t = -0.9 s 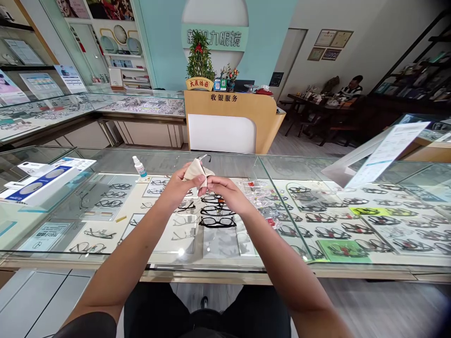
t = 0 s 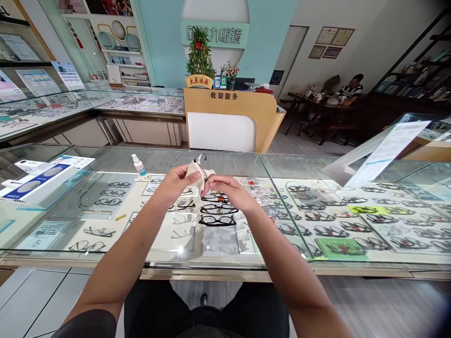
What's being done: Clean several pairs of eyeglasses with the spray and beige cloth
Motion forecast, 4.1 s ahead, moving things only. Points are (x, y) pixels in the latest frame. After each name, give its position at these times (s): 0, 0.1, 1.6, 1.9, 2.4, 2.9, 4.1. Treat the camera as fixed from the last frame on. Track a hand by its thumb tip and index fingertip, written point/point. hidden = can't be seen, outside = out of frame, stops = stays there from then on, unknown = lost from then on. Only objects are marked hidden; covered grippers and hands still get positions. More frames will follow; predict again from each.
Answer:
black half-rim eyeglasses: (202, 173) (203, 172) (201, 172) (208, 171) (202, 173) (222, 162) (217, 165)
beige cleaning cloth: (198, 175) (198, 174) (197, 172) (200, 172) (195, 171) (206, 180) (213, 188)
left hand: (202, 173)/(200, 178) (205, 176)/(201, 178) (203, 169)/(199, 179) (206, 175)/(202, 176) (194, 163)/(193, 178) (202, 168)/(204, 182) (215, 178)/(212, 188)
right hand: (206, 183)/(206, 194) (206, 182)/(205, 193) (206, 184)/(207, 194) (213, 180)/(212, 189) (204, 183)/(207, 194) (226, 165)/(219, 173) (217, 169)/(207, 171)

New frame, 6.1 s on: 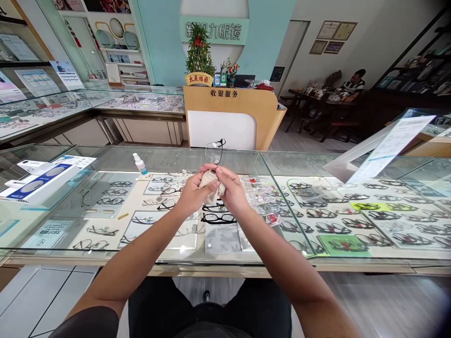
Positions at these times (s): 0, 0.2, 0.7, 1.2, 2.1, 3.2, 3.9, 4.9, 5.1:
black half-rim eyeglasses: (215, 163) (214, 165) (216, 163) (218, 165) (222, 164) (209, 166) (210, 163) (228, 88) (226, 95)
beige cleaning cloth: (211, 183) (211, 186) (209, 183) (208, 183) (207, 180) hidden (180, 175) (168, 118) (172, 119)
left hand: (225, 183)/(217, 179) (216, 175)/(211, 179) (221, 180)/(216, 183) (213, 172)/(209, 187) (206, 166)/(205, 180) (213, 181)/(199, 154) (207, 174)/(183, 151) (208, 105)/(178, 76) (205, 109)/(183, 83)
right hand: (216, 167)/(203, 168) (214, 169)/(197, 170) (217, 168)/(210, 168) (215, 168)/(206, 170) (222, 164)/(212, 164) (219, 170)/(219, 185) (213, 178)/(229, 153) (242, 108)/(270, 82) (240, 111)/(262, 90)

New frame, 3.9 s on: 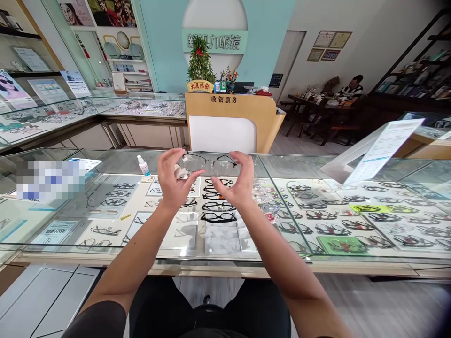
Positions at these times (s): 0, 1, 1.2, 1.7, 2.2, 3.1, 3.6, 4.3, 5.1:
black half-rim eyeglasses: (209, 162) (223, 96) (221, 101) (224, 105) (225, 106) (226, 109) (225, 108) (215, 104) (218, 98)
beige cleaning cloth: (181, 174) (171, 121) (174, 123) (178, 125) (182, 126) (184, 127) (183, 126) (170, 121) (175, 121)
left hand: (207, 172)/(184, 152) (205, 110)/(180, 86) (203, 113)/(185, 91) (208, 116)/(192, 97) (213, 116)/(193, 102) (217, 119)/(194, 103) (215, 119)/(192, 102) (199, 115)/(184, 99) (204, 113)/(181, 86)
right hand: (212, 176)/(226, 153) (235, 112)/(258, 90) (234, 115)/(253, 96) (235, 117)/(251, 103) (237, 117)/(245, 107) (239, 119)/(243, 119) (238, 119)/(243, 118) (234, 116)/(243, 103) (241, 117)/(253, 81)

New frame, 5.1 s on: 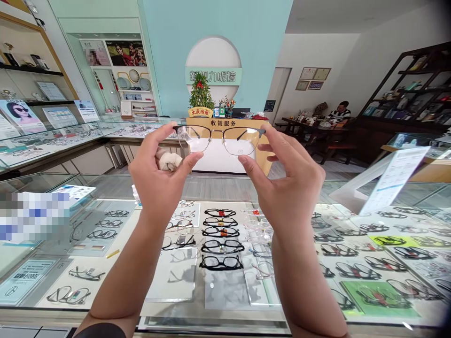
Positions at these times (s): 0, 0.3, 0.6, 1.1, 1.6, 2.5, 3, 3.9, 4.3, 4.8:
black half-rim eyeglasses: (217, 138) (214, 135) (210, 137) (223, 144) (227, 146) (223, 145) stops
beige cleaning cloth: (170, 161) (172, 161) (171, 160) (175, 168) (177, 173) (175, 167) (174, 166) (177, 164) (177, 163) (178, 167)
left hand: (203, 153)/(177, 126) (206, 151)/(177, 124) (205, 153)/(174, 124) (218, 163)/(171, 130) (219, 166)/(171, 134) (216, 161)/(173, 128) (215, 161)/(170, 125) (214, 161)/(177, 128) (214, 161)/(178, 128) (220, 167)/(176, 129)
right hand: (244, 157)/(255, 122) (244, 155)/(259, 114) (239, 157)/(254, 118) (276, 142)/(259, 124) (273, 139)/(257, 130) (278, 140)/(265, 138) (282, 144)/(265, 135) (283, 144)/(267, 139) (279, 138)/(268, 137) (263, 138)/(256, 139)

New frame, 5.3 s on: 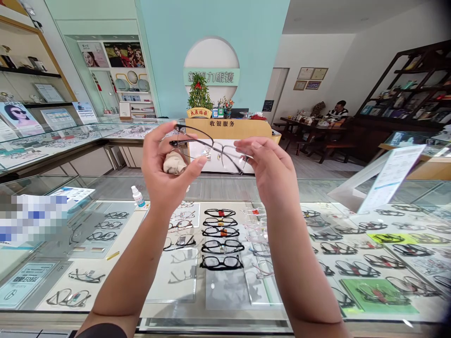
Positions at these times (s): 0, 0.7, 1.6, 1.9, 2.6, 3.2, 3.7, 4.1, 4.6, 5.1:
black half-rim eyeglasses: (215, 151) (224, 153) (201, 196) (160, 296) (166, 284) (165, 277) stops
thin dark-framed eyeglasses: (180, 243) (180, 243) (180, 243) (180, 243) (180, 243) (176, 248) (173, 242) (185, 192) (228, 166) (212, 166)
beige cleaning cloth: (174, 164) (169, 165) (168, 185) (154, 234) (166, 256) (171, 240) (166, 233) (158, 180) (191, 179) (186, 176)
left hand: (213, 164)/(177, 125) (202, 151)/(191, 148) (195, 187)/(190, 192) (163, 241)/(159, 245) (162, 258)/(163, 263) (168, 244)/(169, 247) (163, 235)/(164, 240) (183, 187)/(175, 190) (218, 170)/(208, 177) (210, 167)/(207, 177)
right hand: (249, 145)/(241, 146) (229, 155)/(226, 158) (241, 160)/(274, 197) (232, 172)/(269, 203) (218, 174)/(265, 204) (218, 176)/(264, 207) (220, 177)/(253, 208) (222, 175)/(233, 193) (224, 176)/(230, 186) (266, 147)/(264, 150)

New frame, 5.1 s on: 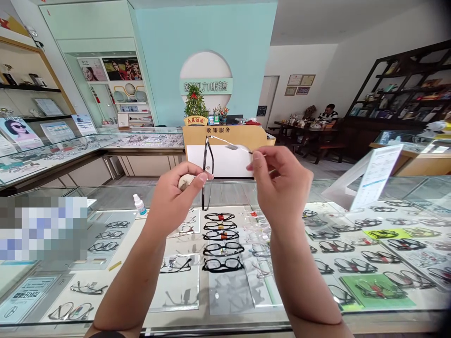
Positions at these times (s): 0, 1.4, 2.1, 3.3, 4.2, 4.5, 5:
thin dark-framed eyeglasses: (209, 173) (203, 164) (206, 163) (224, 166) (230, 166) (238, 161) (228, 166)
beige cleaning cloth: (186, 182) (183, 181) (190, 179) (59, 319) (91, 261) stops
small white spray bottle: (140, 205) (140, 205) (140, 205) (140, 205) (139, 205) (147, 186) (179, 176)
left hand: (207, 173)/(204, 183) (203, 163)/(201, 171) (208, 168)/(208, 175) (110, 220)/(116, 220) (151, 203)/(140, 200) (156, 181)/(156, 185) (154, 140)/(182, 181)
right hand: (254, 154)/(253, 157) (241, 173)/(233, 146) (203, 189)/(202, 169) (218, 178)/(214, 181) (225, 174)/(223, 181) (233, 166)/(232, 179) (221, 166)/(217, 180)

